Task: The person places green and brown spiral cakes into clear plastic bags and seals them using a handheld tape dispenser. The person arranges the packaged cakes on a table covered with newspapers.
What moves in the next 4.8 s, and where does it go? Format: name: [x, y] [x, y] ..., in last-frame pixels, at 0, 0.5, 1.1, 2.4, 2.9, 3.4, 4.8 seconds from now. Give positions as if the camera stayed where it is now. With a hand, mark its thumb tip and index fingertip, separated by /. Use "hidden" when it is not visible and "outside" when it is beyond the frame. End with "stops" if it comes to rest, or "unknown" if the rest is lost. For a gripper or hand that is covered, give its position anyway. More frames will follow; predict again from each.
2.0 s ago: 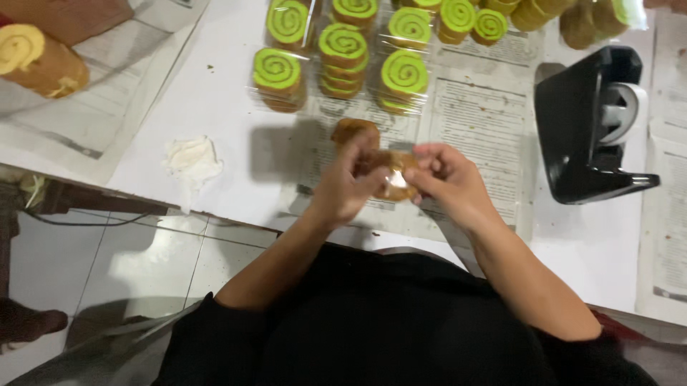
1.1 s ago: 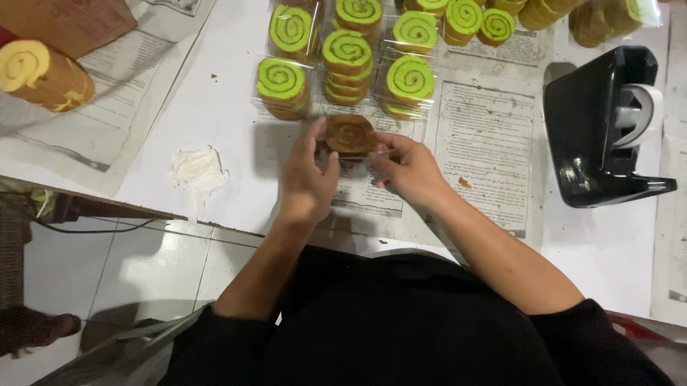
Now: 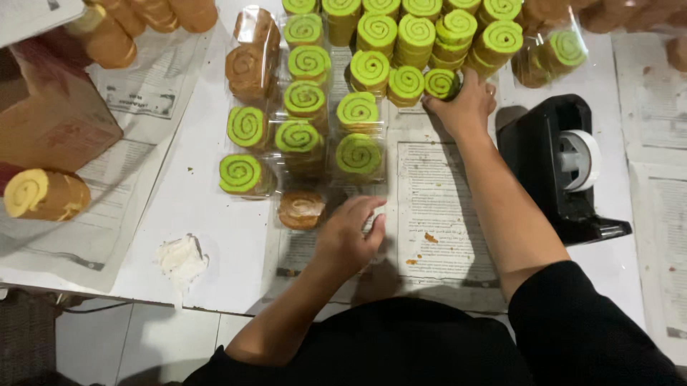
green spiral cake piece: [440, 84] [444, 101] [420, 212] hidden hidden hidden hidden
stack of green spiral cakes: [369, 72] [369, 72] [369, 72] [369, 72] [376, 70] [377, 73] [449, 168]
left hand: [383, 221]/[384, 202] [372, 215]/[376, 198] [378, 217]/[383, 200] [384, 201]/[387, 184] [375, 38]/[365, 52] [380, 50]/[369, 60] [377, 5]/[375, 25]
right hand: [426, 98]/[463, 69] [431, 113]/[459, 78] [407, 118]/[441, 85] [431, 139]/[433, 130] [403, 65]/[401, 69] [390, 69]/[396, 70] [433, 64]/[427, 63]

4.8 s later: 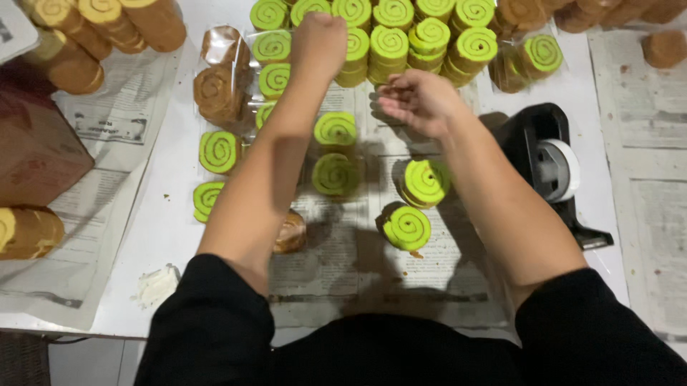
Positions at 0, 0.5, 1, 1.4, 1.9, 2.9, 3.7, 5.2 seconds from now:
tall stack of green spiral cakes: [353, 55] [352, 54] [351, 59] [349, 64] [450, 83] [477, 234] [475, 229] [475, 229]
tall stack of green spiral cakes: [388, 53] [388, 53] [388, 53] [388, 53] [388, 53] [388, 53] [390, 52] [456, 139]
left hand: [335, 24]/[335, 45] [331, 16]/[337, 39] [327, 18]/[332, 41] [332, 23]/[333, 46] [444, 38]/[448, 88] [481, 237]/[483, 241] [379, 14]/[388, 32] [440, 72]/[426, 95]
right hand: [398, 82]/[391, 80] [370, 37]/[362, 61] [367, 49]/[361, 65] [363, 46]/[365, 63] [484, 83]/[451, 85] [537, 265]/[536, 226] [406, 39]/[402, 50] [456, 87]/[475, 99]

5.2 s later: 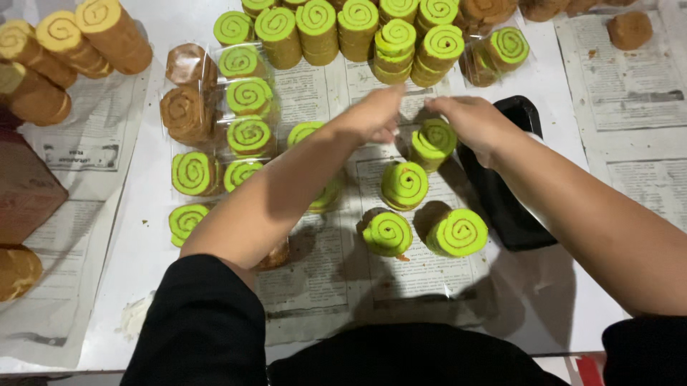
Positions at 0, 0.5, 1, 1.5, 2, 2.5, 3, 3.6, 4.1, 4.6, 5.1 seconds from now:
black tape dispenser: [507, 188] [507, 188] [507, 188] [507, 188] [507, 188] [542, 183] [537, 176] [552, 175] [545, 175] stops
clear plastic bag: hidden hidden hidden hidden hidden hidden hidden [547, 266] [582, 305] [446, 295] [386, 293]
left hand: [404, 82]/[396, 103] [401, 95]/[404, 97] [424, 237]/[436, 223] [407, 277]/[422, 263] [403, 279]/[421, 267] [421, 281]/[438, 267] [559, 275]/[538, 253] [536, 271]/[520, 259] [580, 314]/[601, 309] [406, 274]/[444, 268] [359, 272]/[381, 268]
right hand: [420, 98]/[442, 105] [438, 88]/[428, 100] [492, 265]/[489, 246] [502, 261]/[507, 238] [512, 245]/[511, 229] [570, 232]/[614, 198] [547, 232]/[590, 218] [565, 232]/[613, 221] [562, 320]/[594, 302] [465, 280]/[460, 278] [452, 265]/[469, 220]

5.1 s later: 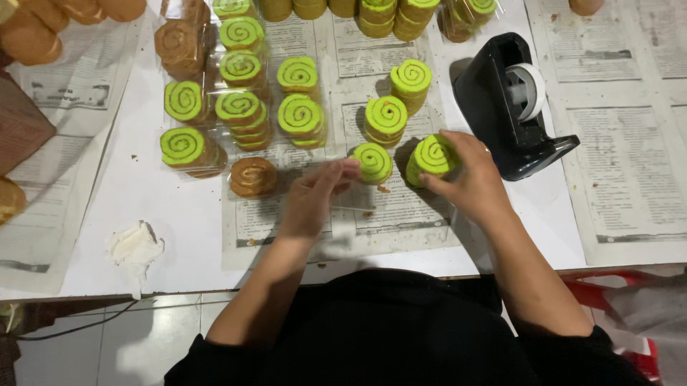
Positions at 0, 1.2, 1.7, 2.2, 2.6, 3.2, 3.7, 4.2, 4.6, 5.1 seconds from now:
green spiral cake slice: [436, 153] [381, 186] [381, 198] [382, 192] [389, 194] [395, 191] [418, 189] [459, 186] [474, 188] [472, 192]
clear plastic bag: [363, 188] [373, 176] [377, 205] [381, 197] [386, 189] [395, 186] [422, 185] [473, 186] [492, 188] [490, 193]
left hand: [338, 163]/[359, 168] [369, 178]/[369, 147] [357, 185]/[381, 156] [372, 182]/[377, 150] [382, 193]/[383, 147] [385, 194]/[390, 148] [412, 192]/[413, 162] [451, 183]/[455, 165] [468, 183]/[465, 161] [468, 183]/[466, 161]
right hand: [424, 180]/[439, 132] [368, 219]/[399, 154] [395, 193]/[386, 186] [408, 233]/[391, 224] [411, 197]/[417, 196] [409, 194]/[436, 171] [429, 190]/[439, 172] [573, 131]/[565, 134] [561, 132]/[552, 143] [550, 140]/[547, 148]

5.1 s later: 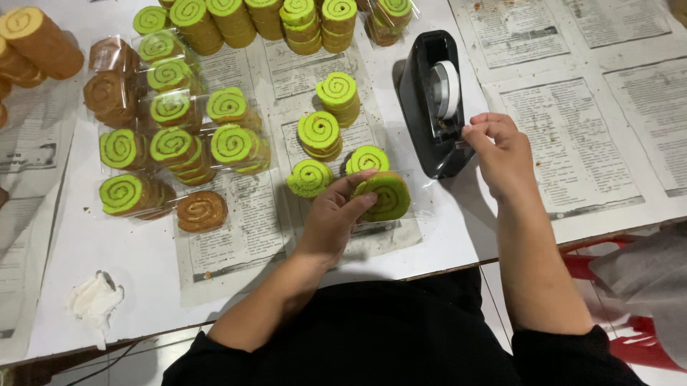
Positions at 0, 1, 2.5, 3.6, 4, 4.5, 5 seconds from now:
green spiral cake slice: [382, 197] [377, 195] [237, 205] [190, 206] stops
clear plastic bag: [388, 198] [382, 196] [245, 201] [195, 208] stops
clear plastic bag: hidden hidden hidden hidden hidden [430, 179] [414, 189]
left hand: [379, 188]/[379, 166] [369, 191]/[369, 167] [170, 224]/[150, 201] [221, 214]/[220, 203] [275, 197]/[280, 187] [280, 196]/[285, 187] [300, 204]/[306, 192]
right hand: [466, 130]/[466, 138] [473, 160]/[472, 170] [230, 206]/[244, 183] [364, 198]/[363, 195] [397, 192]/[400, 179] [446, 161]/[438, 160] [408, 180]/[413, 170]

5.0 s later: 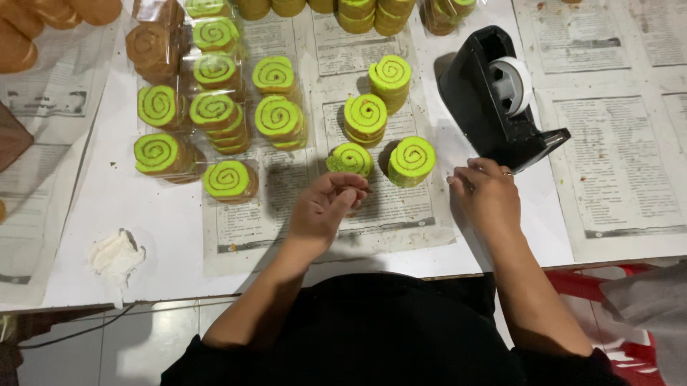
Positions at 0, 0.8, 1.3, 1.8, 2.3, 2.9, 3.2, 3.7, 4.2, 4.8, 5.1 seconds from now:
green spiral cake slice: [412, 155] [412, 155] [410, 157] [423, 148] [376, 174] [383, 190] [382, 194] [377, 191] [370, 183] [371, 176] [371, 177]
clear plastic bag: [459, 191] [388, 190] [358, 181] [350, 169] [370, 179] [386, 183] [386, 184] [377, 182] [372, 174] [377, 175] [378, 176]
left hand: [354, 191]/[360, 179] [381, 180]/[390, 163] [333, 158]/[355, 160] [317, 150]/[330, 159] [340, 159]/[359, 145] [368, 183]/[373, 164] [366, 181]/[375, 168] [338, 161]/[373, 170] [357, 175]/[363, 165] [359, 177]/[359, 156] [355, 177]/[356, 155]
right hand: [455, 181]/[460, 171] [386, 208]/[387, 192] [393, 191]/[414, 135] [410, 168]/[438, 118] [367, 198]/[382, 140] [397, 151]/[386, 144] [395, 162]/[397, 155] [397, 186]/[389, 177] [386, 196]/[399, 171] [394, 183]/[391, 159] [401, 186]/[403, 161]

